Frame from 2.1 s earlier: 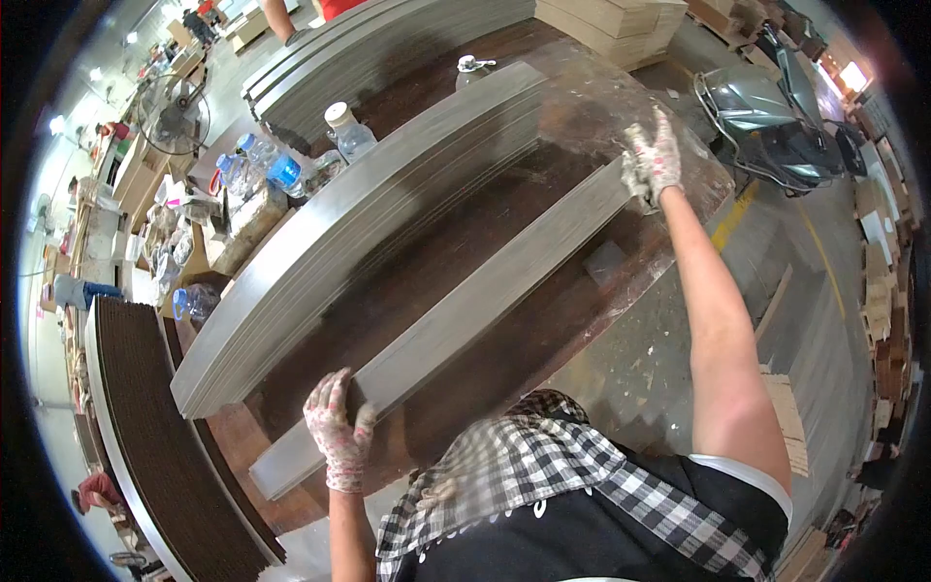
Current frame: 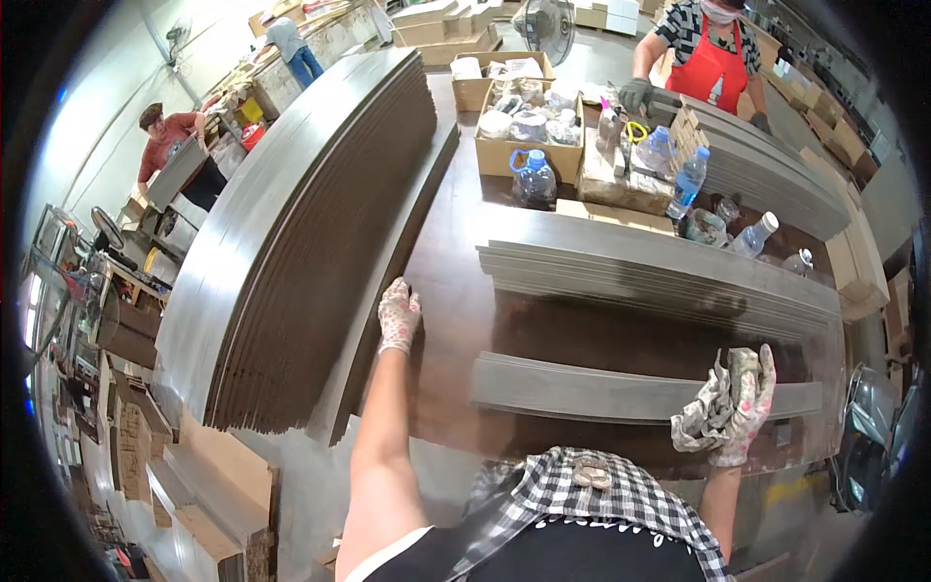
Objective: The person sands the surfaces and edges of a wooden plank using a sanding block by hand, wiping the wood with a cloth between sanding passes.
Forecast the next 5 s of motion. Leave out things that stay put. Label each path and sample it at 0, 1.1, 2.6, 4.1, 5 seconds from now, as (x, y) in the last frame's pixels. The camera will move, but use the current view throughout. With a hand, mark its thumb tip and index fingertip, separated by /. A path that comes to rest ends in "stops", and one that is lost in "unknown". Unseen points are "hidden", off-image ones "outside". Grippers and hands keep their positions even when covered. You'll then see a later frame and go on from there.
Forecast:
thin stack of long grey wooden planks: (669, 399) (669, 399) (661, 397) (721, 401) (715, 394)
crumpled stained cloth: (704, 415) (695, 425) (543, 446) (626, 424) (623, 430)
worn grey-yellow sanding block: (743, 371) (735, 385) (512, 354) (727, 379) (720, 369)
left hand: (428, 294)/(415, 281) (405, 228)/(413, 220) (534, 453)/(549, 416) (622, 422)/(637, 371) (610, 435)/(632, 398)
right hand: (753, 371)/(767, 348) (747, 386)/(755, 366) (513, 362)/(510, 333) (730, 387)/(733, 373) (723, 373)/(729, 361)

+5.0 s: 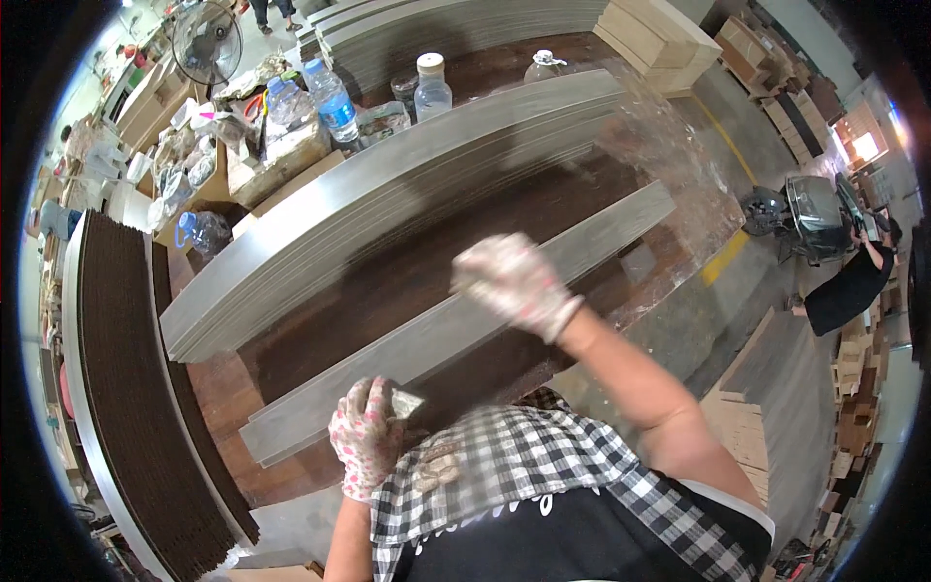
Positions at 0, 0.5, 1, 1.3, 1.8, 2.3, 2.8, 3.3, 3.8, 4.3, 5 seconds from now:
thin stack of long grey wooden planks: (473, 314) (408, 351) (386, 370) (387, 366) (358, 395) (373, 384) (455, 341) (532, 293) (553, 279) (524, 287) (502, 305)
crumpled stained cloth: (399, 410) (411, 427) (432, 410) (424, 372) (340, 485) (289, 421) (345, 389) (407, 376) (395, 381) (380, 378) (396, 396)
worn grey-yellow sanding block: (465, 279) (435, 303) (248, 446) (293, 444) (355, 422) (429, 376) (546, 302) (590, 264) (658, 223) (664, 224) (648, 220)
left hand: (394, 420)/(380, 379) (394, 420)/(391, 391) (430, 408)/(428, 380) (437, 395)/(426, 363) (336, 480)/(329, 470) (281, 418)/(273, 390) (346, 389)/(341, 355) (418, 389)/(397, 331) (411, 391)/(385, 339) (372, 395)/(361, 333) (394, 407)/(377, 353)
right hand: (471, 282)/(473, 261) (442, 317)/(427, 292) (260, 453)/(242, 446) (301, 452)/(285, 450) (365, 428)/(332, 423) (418, 385)/(403, 360) (523, 301)/(535, 285) (594, 257)/(603, 245) (666, 214)/(680, 198) (665, 220)/(679, 199) (642, 215)/(648, 193)

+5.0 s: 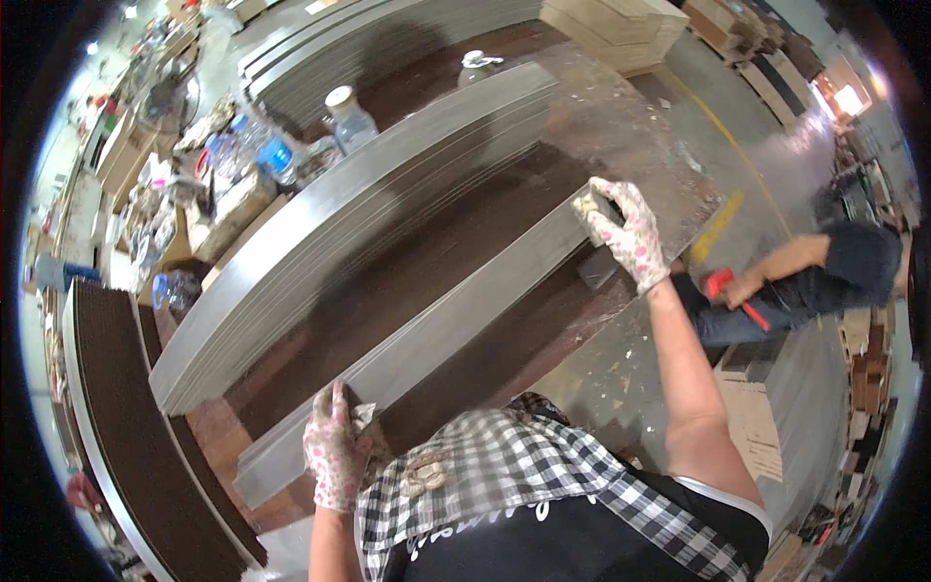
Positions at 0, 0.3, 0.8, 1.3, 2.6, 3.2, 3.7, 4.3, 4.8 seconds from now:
thin stack of long grey wooden planks: (444, 327) (408, 353) (391, 361) (400, 356) (387, 370) (414, 353) (479, 303) (481, 305) (495, 293)
crumpled stained cloth: (361, 422) (368, 456) (364, 444) (367, 435) (395, 455) (385, 413) (392, 383) (386, 391) (384, 390)
worn grey-yellow sanding block: (595, 215) (484, 271) (251, 465) (233, 465) (290, 429) (408, 316) (535, 215) (487, 252) (542, 172)
left hand: (362, 432)/(338, 383) (358, 450)/(352, 425) (404, 429)/(393, 409) (407, 428)/(399, 407) (384, 449)/(383, 428) (391, 414)/(351, 366) (410, 398)/(377, 349) (399, 412)/(366, 357) (403, 407)/(366, 358)
right hand: (587, 212)/(592, 186) (484, 280)/(468, 252) (254, 472)/(240, 461) (235, 472)/(225, 463) (298, 436)/(279, 417) (421, 328)/(409, 310) (539, 227)/(533, 212) (493, 257)/(497, 250) (574, 163)/(566, 139)

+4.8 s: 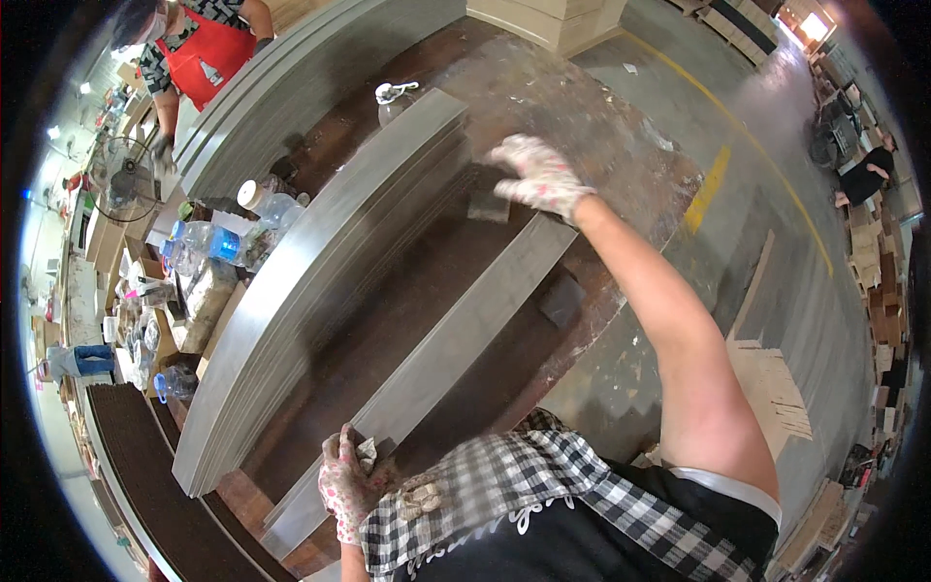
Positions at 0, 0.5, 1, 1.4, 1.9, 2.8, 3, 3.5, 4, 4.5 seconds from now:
thin stack of long grey wooden planks: (444, 356) (441, 354) (435, 355) (419, 373) (417, 381) (346, 455) (342, 460) (314, 490) (329, 470) (341, 457)
crumpled stained cloth: (367, 455) (364, 454) (364, 449) (369, 458) (368, 452) (289, 543) (290, 532) (285, 553) (287, 549) (306, 519)
flat dark sanding sponge with white edges: (561, 300) (564, 296) (576, 225) (464, 341) (526, 277) (359, 460) (292, 526) (283, 540) (308, 516) (360, 441)
left hand: (387, 466)/(344, 429) (387, 459)/(344, 424) (387, 457)/(347, 422) (382, 462)/(347, 424) (384, 456)/(349, 422) (279, 518)/(269, 506) (280, 513)/(270, 500) (275, 523)/(269, 519) (274, 523)/(270, 512) (315, 519)/(283, 493)
right hand: (511, 186)/(498, 160) (547, 308)/(558, 271) (555, 243)/(561, 207) (478, 335)/(475, 296) (485, 329)/(483, 301) (369, 466)/(347, 455) (317, 535)/(297, 532) (309, 545)/(290, 547) (326, 520)/(310, 509) (362, 459)/(347, 442)

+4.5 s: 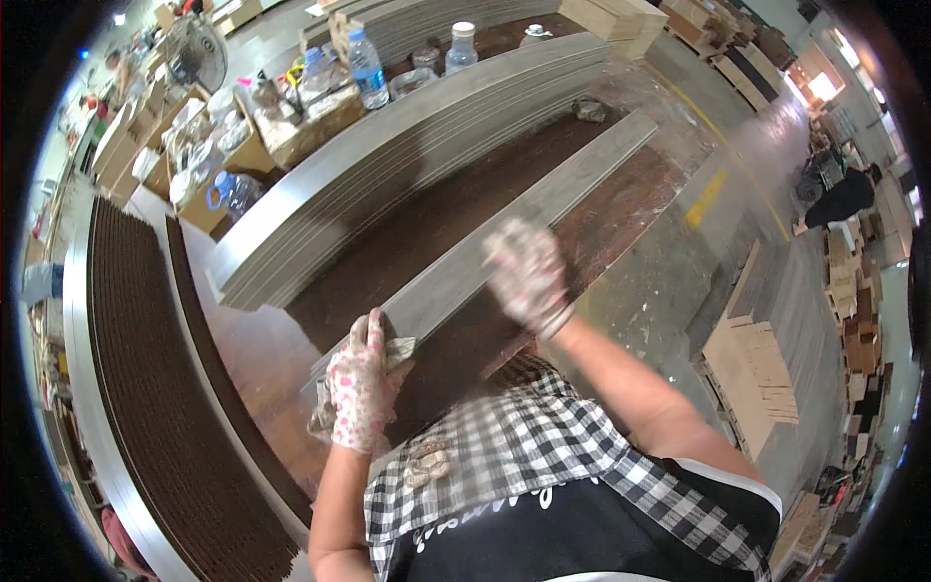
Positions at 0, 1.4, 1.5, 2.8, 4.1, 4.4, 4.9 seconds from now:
thin stack of long grey wooden planks: (487, 250) (554, 209) (563, 204) (553, 202) (553, 202) (555, 195) (545, 210)
crumpled stained cloth: (390, 364) (472, 288) (479, 285) (475, 273) (488, 263) (500, 254) (500, 255)
worn grey-yellow sanding block: (589, 109) (576, 112) (582, 117) (667, 125) (632, 153) (583, 202) (571, 200)
flat dark sanding sponge with white edges: (502, 244) (654, 118) stops
left hand: (398, 369)/(375, 314) (487, 299)/(456, 253) (487, 289)/(459, 252) (481, 298)/(465, 234) (498, 284)/(481, 223) (508, 277)/(491, 213) (490, 273)/(480, 224)
right hand: (492, 274)/(489, 242) (580, 126)/(587, 121) (576, 128)/(581, 123) (658, 123)/(662, 115) (639, 160)/(642, 138) (604, 196)/(601, 172) (584, 209)/(584, 178)

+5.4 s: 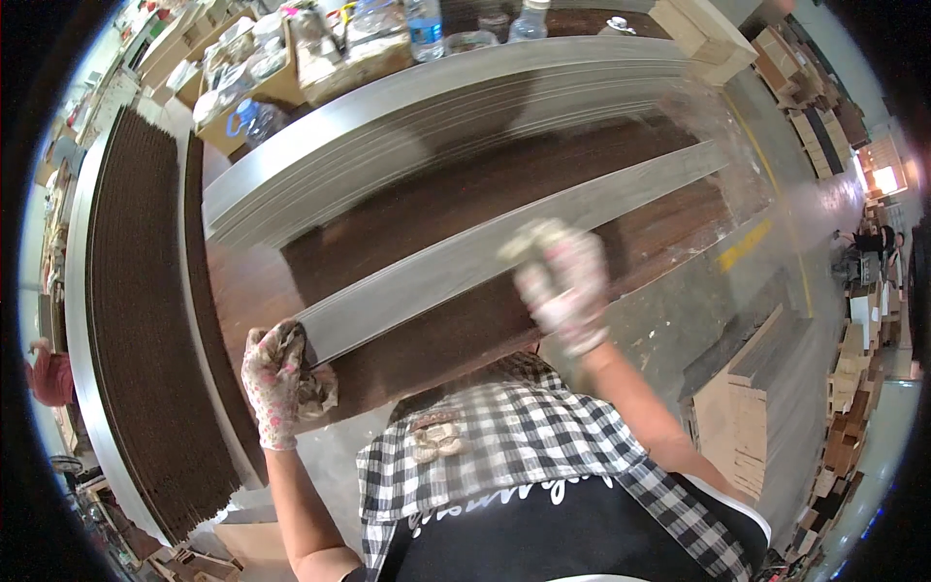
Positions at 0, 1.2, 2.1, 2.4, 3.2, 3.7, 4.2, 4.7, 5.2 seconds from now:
thin stack of long grey wooden planks: (495, 247) (448, 265) (514, 234) (537, 222) (553, 219) (534, 228) (527, 229) (577, 211) (582, 212)
crumpled stained cloth: (305, 375) (297, 369) (339, 332) (315, 329) (349, 347) (369, 271) (548, 234) (709, 169) (725, 184)
worn grey-yellow sanding block: (522, 246) (341, 340) (519, 234) (557, 225) (595, 166) (618, 161) (563, 163) (680, 145) (737, 155)
left hand: (298, 344)/(293, 326) (302, 331)/(302, 325) (338, 316)/(332, 287) (315, 317)/(314, 298) (420, 264)/(401, 241) (298, 300)/(279, 280) (491, 231)/(458, 179) (449, 247)/(447, 235) (519, 266)/(512, 204)
right hand: (532, 270)/(532, 247) (370, 346)/(336, 325) (527, 249)/(531, 231) (591, 225)/(591, 210) (595, 171)/(603, 138) (615, 159)/(623, 136) (552, 196)/(562, 148) (676, 156)/(693, 126) (737, 150)/(744, 148)

